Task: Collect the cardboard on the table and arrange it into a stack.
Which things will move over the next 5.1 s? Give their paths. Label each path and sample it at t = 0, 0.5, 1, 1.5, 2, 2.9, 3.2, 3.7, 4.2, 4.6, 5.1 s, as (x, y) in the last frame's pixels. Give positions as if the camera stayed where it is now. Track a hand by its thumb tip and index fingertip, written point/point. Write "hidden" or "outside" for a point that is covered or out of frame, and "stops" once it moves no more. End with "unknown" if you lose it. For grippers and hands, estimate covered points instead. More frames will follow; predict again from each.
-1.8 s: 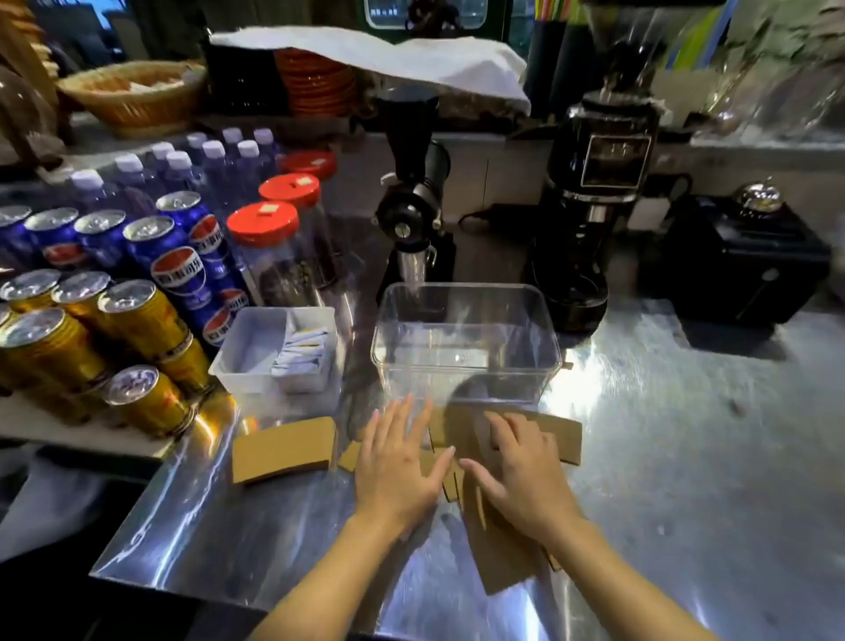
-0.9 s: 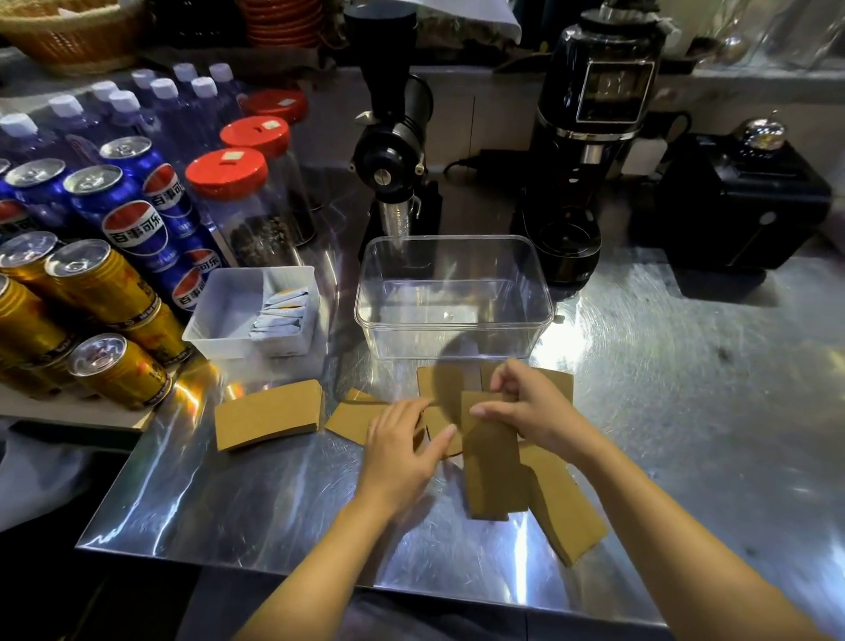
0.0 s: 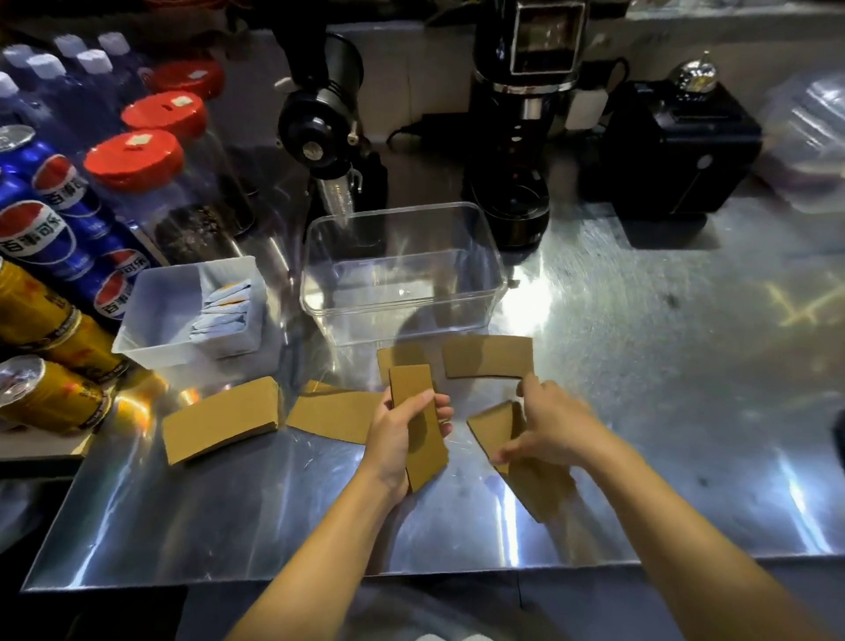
brown cardboard sleeve: (520, 460) (516, 409) (438, 406) (429, 404) (402, 394) hidden hidden hidden hidden hidden hidden
brown cardboard sleeve: (487, 355) (487, 355) (487, 355) (483, 353) (483, 371) (410, 394) (368, 413) (336, 421) (354, 409) hidden hidden
brown cardboard sleeve: (401, 357) (401, 357) (401, 357) (401, 357) (401, 357) (401, 357) (401, 357) (414, 398) (462, 370) (394, 412) (344, 440)
left hand: (432, 392)/(436, 394) (442, 378)/(444, 380) (445, 391)/(470, 385) (434, 378)/(427, 360) (426, 376)/(404, 346) (416, 382)/(452, 388) (397, 389)/(403, 367) (338, 375)/(349, 378) (351, 354)/(365, 361) (361, 358)/(421, 377) (355, 424)/(384, 401)
right hand: (488, 461)/(519, 396) (506, 385)/(524, 388) (463, 363)/(469, 364) (490, 381)/(503, 337) (490, 341)/(490, 338) (430, 356)/(421, 344) (406, 356)/(398, 349) (400, 414)/(394, 348) (447, 325)/(441, 310) (373, 367)/(380, 347) (353, 359)/(356, 362)

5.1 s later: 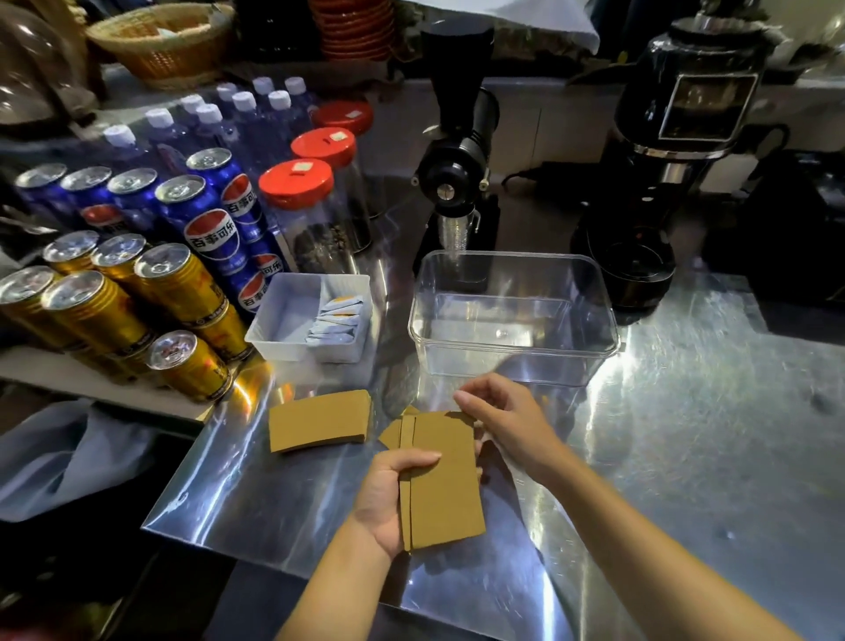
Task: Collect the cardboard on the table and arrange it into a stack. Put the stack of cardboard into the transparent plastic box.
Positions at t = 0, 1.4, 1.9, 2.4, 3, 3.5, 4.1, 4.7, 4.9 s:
brown cardboard sleeve: (392, 434) (454, 451) (483, 461) (500, 450) (499, 464) (495, 461) (497, 455) (357, 403) (333, 405)
left hand: (445, 460)/(476, 443) (479, 440)/(487, 424) (497, 480)/(499, 449) (492, 446)/(483, 432) (460, 423)/(472, 425) (468, 477)/(459, 446) (452, 465)/(451, 440) (302, 404)/(292, 380) (278, 409)/(266, 391)
right hand: (453, 395)/(453, 398) (464, 442)/(484, 434) (494, 448)/(488, 420) (531, 419)/(530, 435) (537, 433)/(529, 439) (544, 430)/(531, 452) (544, 464)/(542, 444) (391, 396)/(384, 393) (360, 392)/(356, 396)

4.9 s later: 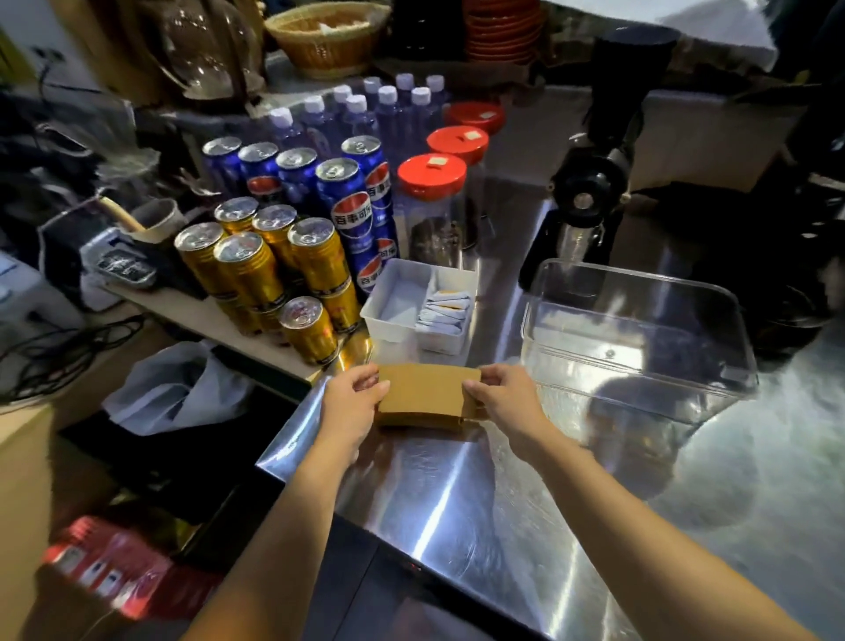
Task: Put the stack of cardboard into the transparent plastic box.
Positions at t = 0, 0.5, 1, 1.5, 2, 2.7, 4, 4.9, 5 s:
stack of brown cardboard sleeves: (420, 419) (421, 400) (535, 415) (646, 462) (641, 468) (645, 478) (644, 481) (635, 296) (630, 299)
left hand: (385, 384)/(375, 366) (407, 395)/(382, 406) (508, 427)/(503, 406) (620, 473)/(600, 423) (596, 415)/(620, 418) (603, 433)/(618, 432) (583, 481)/(597, 445) (589, 293)/(586, 307) (587, 298)/(580, 308)
right hand: (467, 384)/(462, 387) (436, 392)/(453, 406) (551, 433)/(549, 419) (645, 491)/(670, 460) (682, 446)/(664, 446) (681, 455)/(661, 456) (673, 513)/(690, 479) (663, 311)/(669, 316) (659, 313)/(660, 318)

